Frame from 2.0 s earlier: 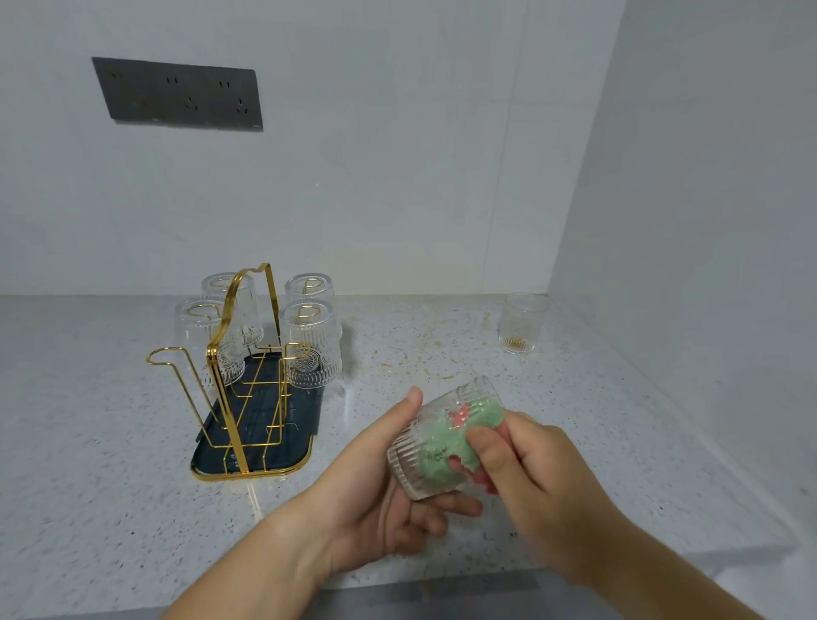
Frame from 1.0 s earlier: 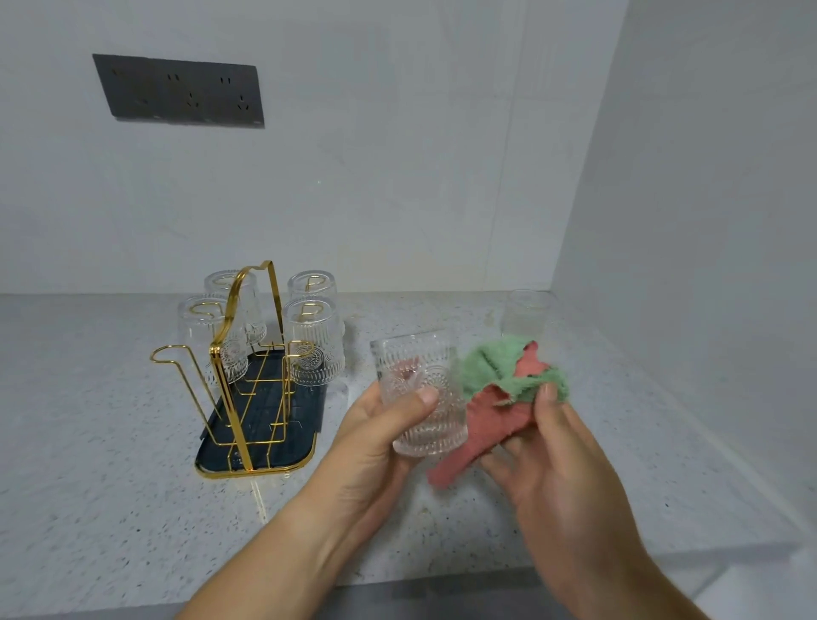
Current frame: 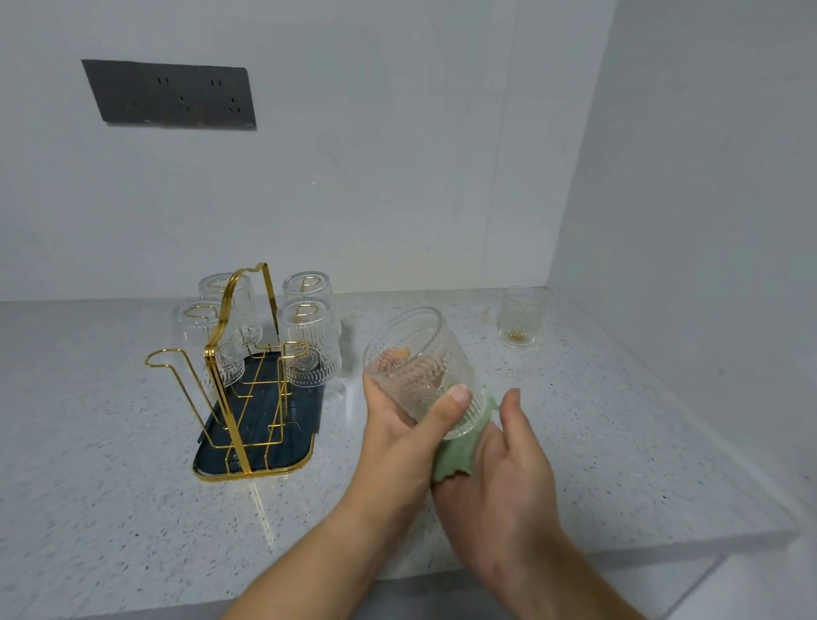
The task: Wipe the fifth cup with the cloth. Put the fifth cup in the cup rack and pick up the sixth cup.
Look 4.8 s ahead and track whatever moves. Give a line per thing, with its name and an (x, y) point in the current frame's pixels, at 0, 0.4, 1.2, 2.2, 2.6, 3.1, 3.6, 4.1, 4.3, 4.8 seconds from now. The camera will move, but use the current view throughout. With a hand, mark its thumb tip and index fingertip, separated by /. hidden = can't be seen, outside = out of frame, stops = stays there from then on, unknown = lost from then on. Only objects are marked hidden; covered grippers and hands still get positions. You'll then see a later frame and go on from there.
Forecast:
clear ribbed glass cup: (428, 372) (426, 394) (411, 398) (408, 396) (377, 342) (192, 283) (171, 338) (195, 385) (194, 388) (189, 390)
green and pink cloth: (463, 437) (494, 405) (477, 446) (517, 451) stops
left hand: (467, 409)/(427, 359) (468, 427)/(421, 375) (463, 421)/(407, 377) (432, 429)/(405, 380) (342, 380)/(309, 287) (150, 298)/(182, 260) (128, 360)/(140, 309) (162, 409)/(168, 358) (161, 416)/(166, 363) (165, 421)/(165, 357)
right hand: (506, 387)/(430, 377) (545, 367)/(451, 368) (543, 395)/(459, 394) (438, 399)/(400, 412) (414, 325)/(386, 327) (131, 235)/(185, 204) (93, 311)/(129, 262) (120, 367)/(147, 313) (122, 373)/(147, 317) (115, 376)/(139, 314)

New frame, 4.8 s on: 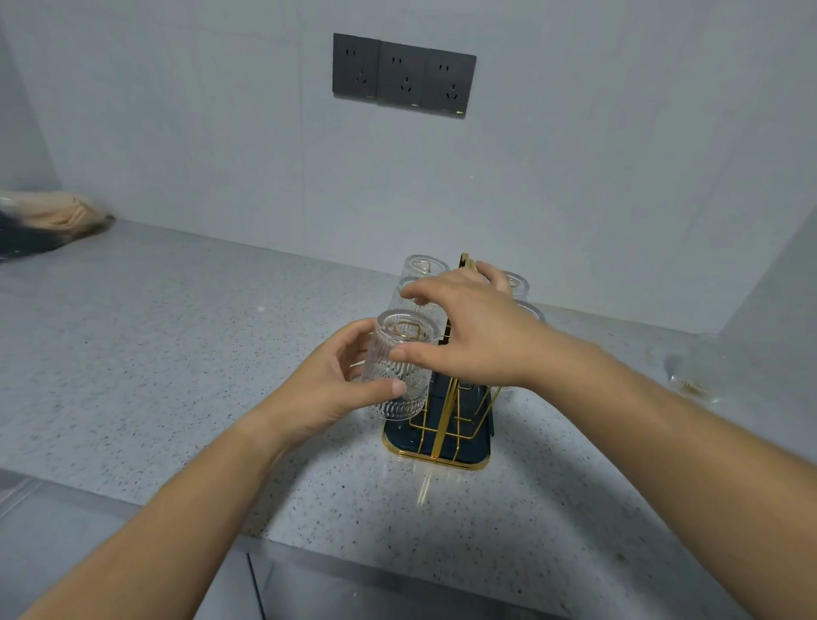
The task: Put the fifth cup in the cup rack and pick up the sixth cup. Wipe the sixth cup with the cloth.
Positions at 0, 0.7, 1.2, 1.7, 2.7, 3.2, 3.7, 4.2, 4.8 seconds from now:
clear ribbed glass cup: (702, 371) (702, 371) (702, 371) (712, 368) (618, 456) (624, 477) (593, 460) (614, 471) (626, 437)
green and pink cloth: (704, 523) (704, 523) (704, 523) (704, 523) (682, 502) (678, 483) (626, 478) (638, 455) (654, 468)
left hand: (404, 393)/(398, 329) (689, 370)/(676, 334) (717, 365)/(664, 353) (734, 356)/(723, 359) (645, 447)/(623, 427) (644, 442)/(629, 446) (624, 436)/(593, 441) (637, 442)/(631, 439) (653, 401)/(638, 429)
right hand: (388, 343)/(397, 285) (715, 412)/(714, 395) (731, 394)/(758, 377) (709, 381)/(721, 358) (692, 516)/(684, 476) (734, 454)/(711, 448) (671, 523)/(659, 457) (673, 460)/(678, 411) (697, 512)/(738, 439)

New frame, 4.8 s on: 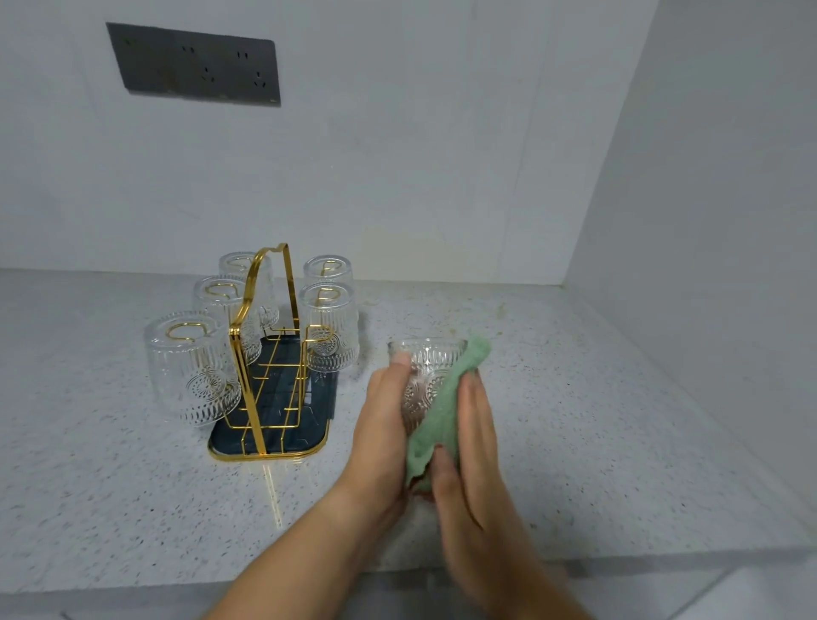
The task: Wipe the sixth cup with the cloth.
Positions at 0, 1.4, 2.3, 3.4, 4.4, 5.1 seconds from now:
clear ribbed glass cup: (426, 390) (440, 386) (455, 390) (451, 383) (472, 420) (456, 418)
green and pink cloth: (444, 413) (454, 415) (478, 390) (466, 416) (486, 384) (489, 405)
left hand: (417, 353)/(439, 381) (454, 363)/(451, 379) (466, 356)/(481, 375) (456, 358)/(456, 367) (478, 396)/(499, 389) (452, 373)/(461, 385)
right hand: (440, 444)/(463, 371) (453, 441)/(481, 362) (487, 381)/(506, 320) (470, 409)/(503, 337) (504, 332)/(467, 324) (483, 465)/(475, 393)

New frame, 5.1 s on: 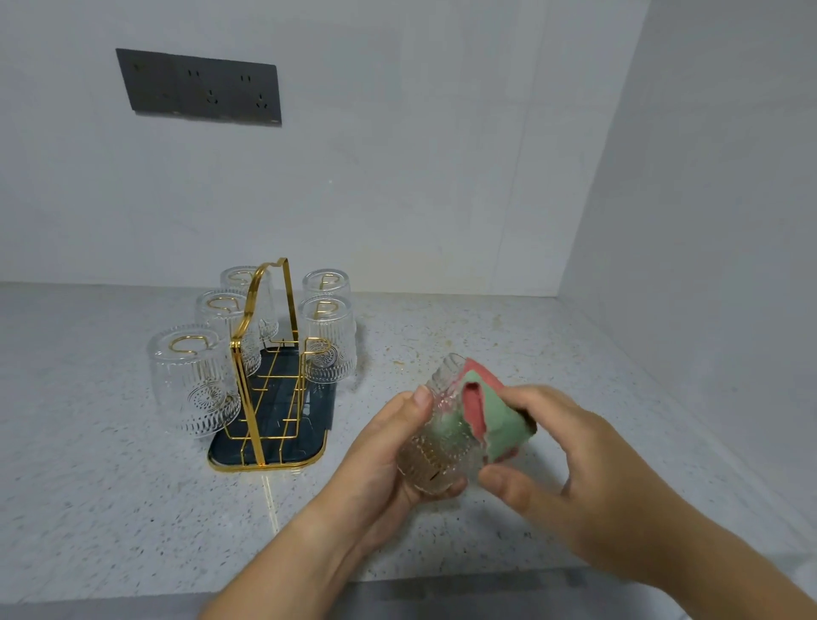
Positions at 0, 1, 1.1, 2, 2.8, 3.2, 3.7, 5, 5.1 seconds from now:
clear ribbed glass cup: (449, 428) (462, 466) (462, 461) (477, 443) (470, 453) (469, 453) (471, 464) (452, 417) (460, 421)
green and pink cloth: (483, 415) (463, 469) (463, 467) (476, 451) (481, 458) (470, 457) (474, 467) (487, 427) (493, 432)
left hand: (444, 384)/(455, 396) (480, 424)/(478, 451) (476, 411)/(488, 441) (448, 391)/(490, 469) (466, 411)/(454, 430) (454, 396)/(478, 468) (465, 408)/(483, 475) (447, 393)/(447, 410) (455, 398)/(454, 413)
right hand: (472, 472)/(466, 403) (452, 593)/(415, 514) (445, 540)/(431, 519) (469, 445)/(454, 478) (474, 415)/(440, 441) (455, 472)/(435, 501) (457, 511)/(444, 520) (494, 429)/(506, 419) (487, 417)/(499, 413)

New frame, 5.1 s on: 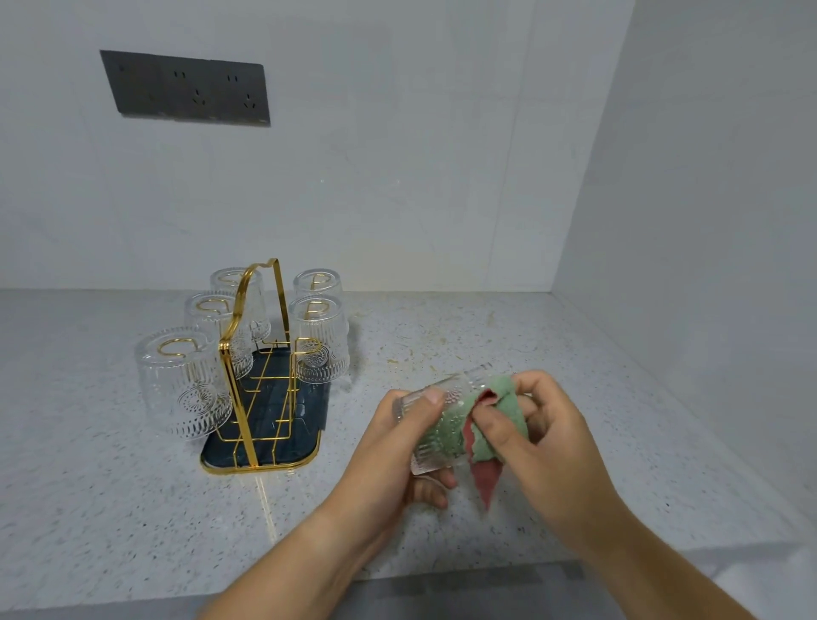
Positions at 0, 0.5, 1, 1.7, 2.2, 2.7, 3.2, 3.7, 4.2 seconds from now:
clear ribbed glass cup: (449, 418) (454, 421) (463, 423) (469, 428) (476, 424) (474, 428) (454, 422) (428, 378) (432, 383)
green and pink cloth: (483, 428) (487, 418) (496, 420) (499, 424) (508, 424) (506, 425) (504, 414) (510, 389) (484, 423)
left hand: (444, 395)/(444, 410) (456, 427)/(443, 398) (474, 400)/(453, 408) (477, 437)/(449, 399) (505, 425)/(467, 402) (509, 435)/(471, 411) (443, 387)/(490, 430) (430, 373)/(445, 367) (465, 409)/(454, 360)
right hand: (476, 413)/(488, 409) (492, 358)/(458, 414) (506, 370)/(464, 416) (510, 361)/(468, 416) (525, 369)/(473, 414) (521, 370)/(483, 428) (522, 381)/(498, 415) (570, 379)/(514, 350) (496, 412)/(470, 377)

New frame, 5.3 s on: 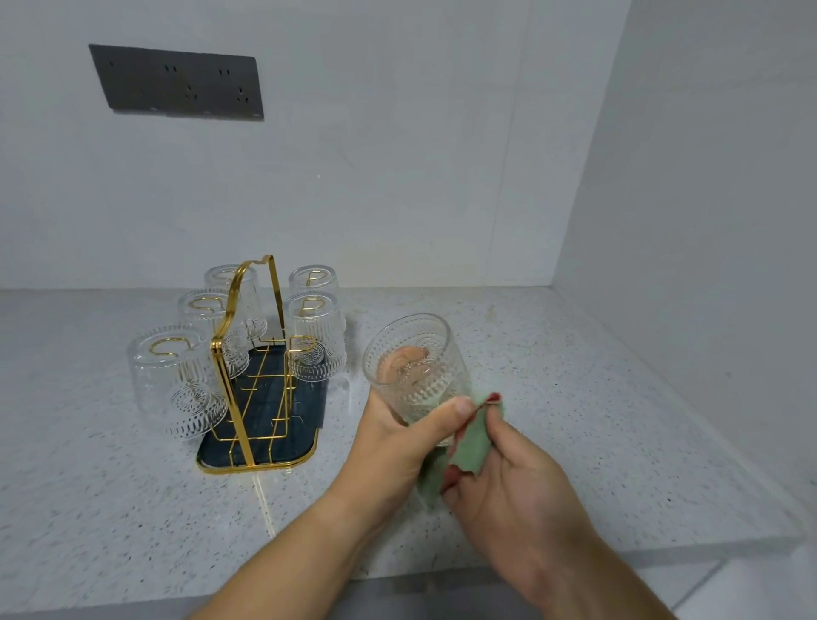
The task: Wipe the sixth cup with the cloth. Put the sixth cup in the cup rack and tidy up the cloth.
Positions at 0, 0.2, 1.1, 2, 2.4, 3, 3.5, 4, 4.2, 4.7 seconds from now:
clear ribbed glass cup: (420, 377) (453, 391) (412, 384) (453, 414) (453, 415) (439, 376) (357, 320) (303, 333) (296, 353) (299, 379)
green and pink cloth: (462, 447) (496, 401) (464, 458) (568, 409) (561, 419) (545, 426) stops
left hand: (467, 410)/(445, 373) (493, 447)/(468, 384) (462, 406)/(436, 380) (494, 426)/(452, 389) (489, 433)/(455, 393) (458, 415)/(419, 344) (344, 331)/(321, 284) (217, 267)/(277, 283) (214, 296)/(286, 302) (239, 328)/(293, 330)
right hand: (491, 411)/(434, 399) (515, 379)/(453, 374) (497, 414)/(433, 405) (555, 415)/(562, 439) (544, 429)/(539, 406) (486, 373)/(429, 370) (378, 292)/(396, 254) (293, 322)/(326, 262) (282, 349)/(315, 282) (274, 385)/(304, 307)

